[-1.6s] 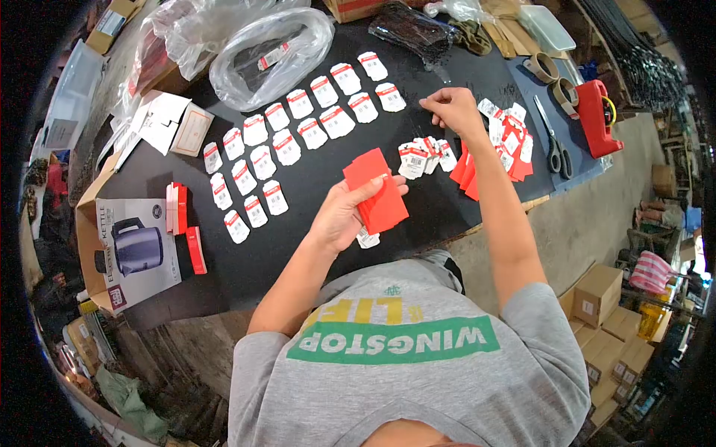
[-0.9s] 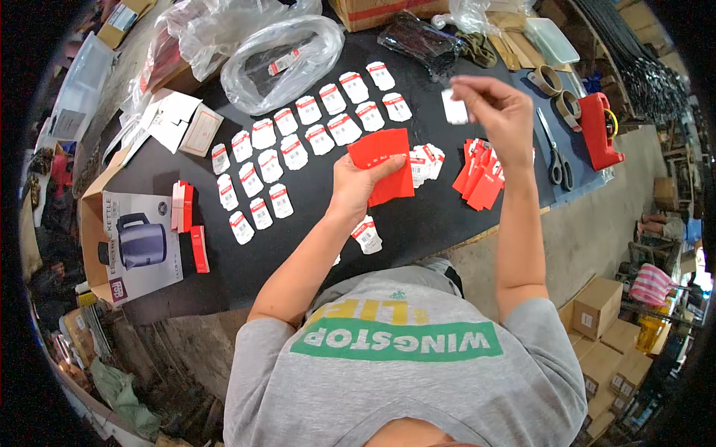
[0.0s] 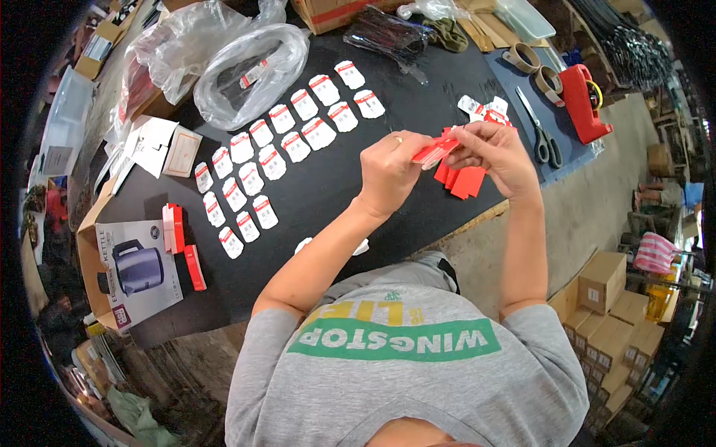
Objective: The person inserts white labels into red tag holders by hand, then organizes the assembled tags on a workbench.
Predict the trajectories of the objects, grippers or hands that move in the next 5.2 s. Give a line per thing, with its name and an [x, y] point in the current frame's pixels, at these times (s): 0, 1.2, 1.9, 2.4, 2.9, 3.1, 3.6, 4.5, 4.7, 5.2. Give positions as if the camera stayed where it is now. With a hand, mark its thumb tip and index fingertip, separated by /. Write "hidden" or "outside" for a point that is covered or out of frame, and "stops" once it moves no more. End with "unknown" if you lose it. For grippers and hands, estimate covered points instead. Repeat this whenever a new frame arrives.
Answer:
stack of red tags: [431, 151] [374, 191] [357, 160] [342, 146] [377, 149] [410, 165] [445, 159] [375, 204] [366, 204] [348, 197]
white barcode label: hidden [414, 154] [438, 108] hidden hidden hidden [473, 133] hidden hidden hidden
red card tag: hidden hidden [374, 152] [365, 142] [401, 138] [427, 154] [472, 165] hidden hidden hidden
left hand: [420, 152]/[430, 143] [385, 180]/[387, 172] [375, 153]/[365, 142] [365, 139]/[354, 131] [385, 151]/[384, 141] [414, 158]/[417, 146] [454, 171]/[452, 162] [376, 186]/[385, 181] [368, 187]/[376, 179] [344, 183]/[363, 176]
right hand: [462, 135]/[452, 137] [396, 121]/[407, 123] [430, 82]/[432, 83] [401, 146]/[406, 148] [419, 138]/[416, 119] [437, 138]/[429, 142] [486, 109]/[485, 122] [381, 116]/[387, 113] [372, 112]/[383, 111] [375, 115]/[383, 114]

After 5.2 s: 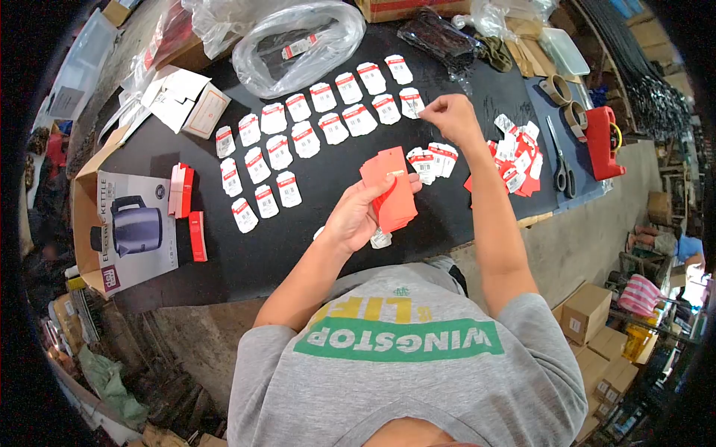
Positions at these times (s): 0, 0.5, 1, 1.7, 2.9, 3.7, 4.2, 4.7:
stack of red tags: [389, 189] [367, 184] [368, 180] [383, 169] [373, 155] [441, 177] [463, 189] [415, 192]
white barcode label: hidden hidden [441, 165] [425, 179] [442, 188] [480, 185] [495, 184] hidden
red card tag: hidden hidden [382, 174] [403, 172] [396, 146] [461, 171] [483, 180] hidden
left hand: [390, 175]/[405, 171] [370, 169]/[379, 163] [374, 169]/[380, 158] [407, 164]/[402, 155] [390, 146]/[385, 141] [448, 180]/[456, 161] [480, 190]/[476, 179] [430, 180]/[426, 173]
right hand: [420, 115]/[427, 115] [410, 129]/[426, 129] [411, 113]/[415, 116] [411, 148]/[412, 144] [431, 152]/[434, 150] [481, 150]/[470, 150] [515, 131]/[514, 138] [425, 120]/[434, 118]

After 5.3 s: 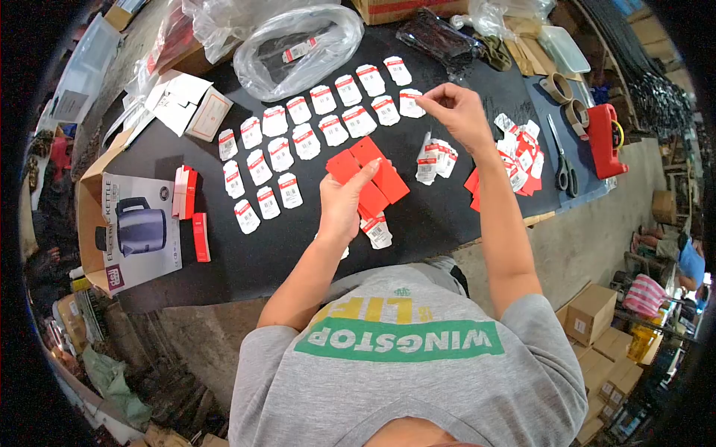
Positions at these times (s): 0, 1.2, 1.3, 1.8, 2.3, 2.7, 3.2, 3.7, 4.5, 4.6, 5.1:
stack of red tags: [366, 177] [345, 158] [352, 153] [385, 149] [450, 172] [463, 184] [425, 208] [377, 199] [355, 158] [358, 155] [389, 160]
white barcode label: [425, 150] [439, 89] [446, 149] [451, 198] [472, 208] [508, 175] hidden hidden hidden hidden hidden
white barcode label: hidden [406, 149] [406, 149] [406, 149] [406, 149] [406, 149] [406, 149] [406, 150] [417, 195] [415, 189] [462, 167]
red card tag: [380, 170] [361, 149] [369, 147] [402, 147] [464, 166] [494, 183] [486, 174] hidden hidden hidden hidden
red card tag: hidden hidden hidden hidden hidden hidden hidden hidden [374, 157] [377, 155] [415, 151]
left hand: [377, 164]/[376, 158] [352, 143]/[352, 138] [367, 143]/[365, 137] [404, 146]/[395, 139] [452, 171]/[463, 158] [480, 187]/[474, 182] [437, 191]/[441, 190] [384, 187]/[395, 185] [374, 157]/[362, 146] [377, 156]/[362, 145] [404, 160]/[399, 154]
right hand: [420, 101]/[425, 104] [440, 50]/[436, 46] [424, 103]/[422, 100] [433, 149]/[435, 147] [477, 167]/[465, 160] [521, 121]/[514, 127] [509, 101]/[522, 95] [399, 102]/[407, 109] [405, 161]/[405, 165] [409, 161]/[412, 164] [432, 150]/[432, 133]

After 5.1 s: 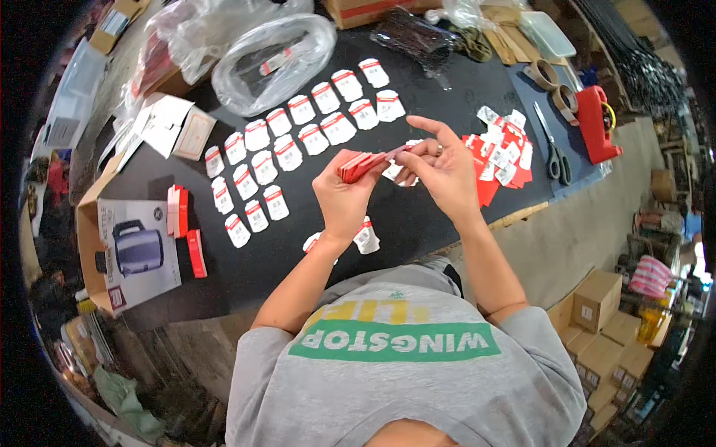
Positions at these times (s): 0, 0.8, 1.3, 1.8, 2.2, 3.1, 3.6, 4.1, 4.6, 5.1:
stack of red tags: [365, 165] [438, 193] [367, 187] [323, 168] [315, 168] [347, 164] [431, 152] [424, 194] [394, 192] [366, 183]
white barcode label: [443, 165] [495, 136] hidden hidden hidden hidden hidden hidden hidden hidden
white barcode label: [389, 170] [389, 170] [389, 170] [389, 170] [395, 168] [391, 182] [445, 166] [476, 158] hidden hidden
red card tag: [390, 154] [483, 171] hidden hidden hidden hidden hidden hidden hidden hidden
left hand: [381, 164]/[375, 159] [454, 184]/[451, 179] [377, 176]/[378, 167] [338, 162]/[330, 152] [329, 161]/[320, 151] [353, 159]/[349, 151] [435, 161]/[431, 151] [444, 183]/[436, 175] [398, 182]/[408, 175] [368, 170]/[376, 164]
right hand: [406, 152]/[406, 134] [496, 113]/[500, 115] [361, 115]/[368, 108] [357, 106]/[364, 106] [354, 111]/[365, 107] [379, 151]/[377, 131] [482, 98]/[476, 106] [484, 90]/[488, 93] [416, 97]/[422, 99] [417, 92]/[420, 94]

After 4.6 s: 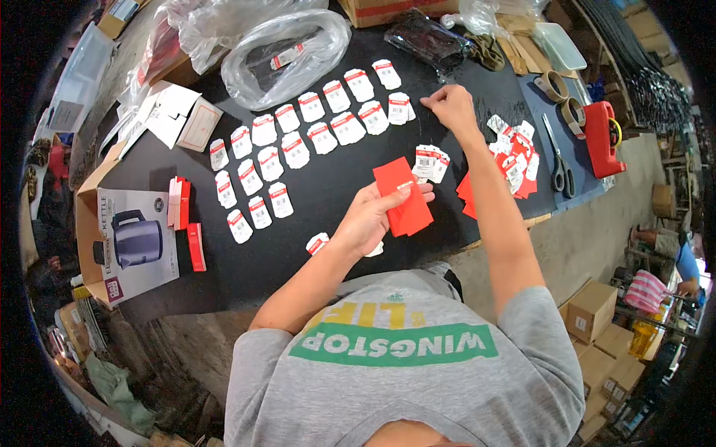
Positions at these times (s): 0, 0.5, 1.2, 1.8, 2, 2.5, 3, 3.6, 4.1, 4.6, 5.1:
stack of red tags: [403, 197] [376, 187] [358, 168] [401, 160] [431, 169] [456, 184] [424, 197] [382, 189] [376, 182] [405, 154] [439, 164]
white barcode label: [424, 161] [426, 161] [442, 115] [437, 197] [448, 194] [497, 182] hidden hidden hidden hidden hidden
white barcode label: hidden hidden [440, 167] [440, 167] [440, 167] [440, 167] [440, 167] [438, 166] [442, 152] [453, 190] [448, 190]
red card tag: hidden hidden hidden hidden hidden hidden hidden hidden [388, 178] [427, 153] [461, 157]
left hand: [408, 187]/[417, 180] [379, 174]/[386, 167] [373, 163]/[365, 151] [413, 164]/[411, 153] [427, 166]/[432, 157] [472, 191]/[465, 179] [433, 185]/[436, 183] [391, 178]/[397, 174] [391, 174]/[390, 167] [423, 160]/[418, 151] [435, 163]/[438, 154]
right hand: [427, 101]/[433, 103] [429, 96]/[431, 99] [443, 76]/[440, 74] [439, 155]/[439, 154] [469, 156]/[460, 154] [515, 107]/[512, 114] [445, 109]/[448, 105] [418, 105]/[421, 106] [444, 85]/[444, 89] [439, 156]/[444, 129] [466, 164]/[469, 137]

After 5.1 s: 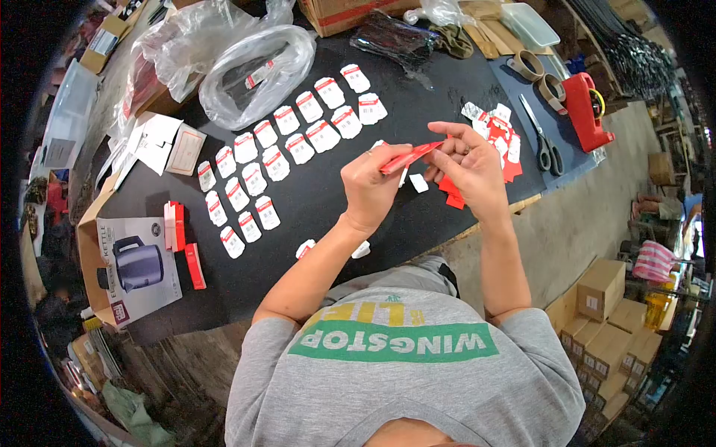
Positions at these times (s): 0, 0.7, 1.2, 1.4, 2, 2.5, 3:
stack of red tags: [407, 158] [424, 179] [386, 200] [391, 211] [335, 187] [333, 167] [386, 160]
white barcode label: [418, 182] [460, 151] [451, 151] [446, 150] [430, 150] hidden hidden
white barcode label: [397, 171] [397, 171] [397, 171] [399, 167] [364, 102] [381, 148] [395, 187]
red card tag: [427, 148] [447, 168] [418, 172] stops
left hand: [404, 157]/[405, 148] [439, 181]/[432, 173] [391, 186]/[398, 183] [399, 198]/[406, 193] [348, 180]/[347, 172] [355, 162]/[350, 158] [393, 161]/[396, 148]
right hand: [433, 154]/[433, 127] [452, 92]/[452, 98] [392, 104]/[400, 102] [389, 105]/[397, 106] [394, 75]/[393, 70] [367, 147]/[365, 145] [424, 125]/[419, 132]

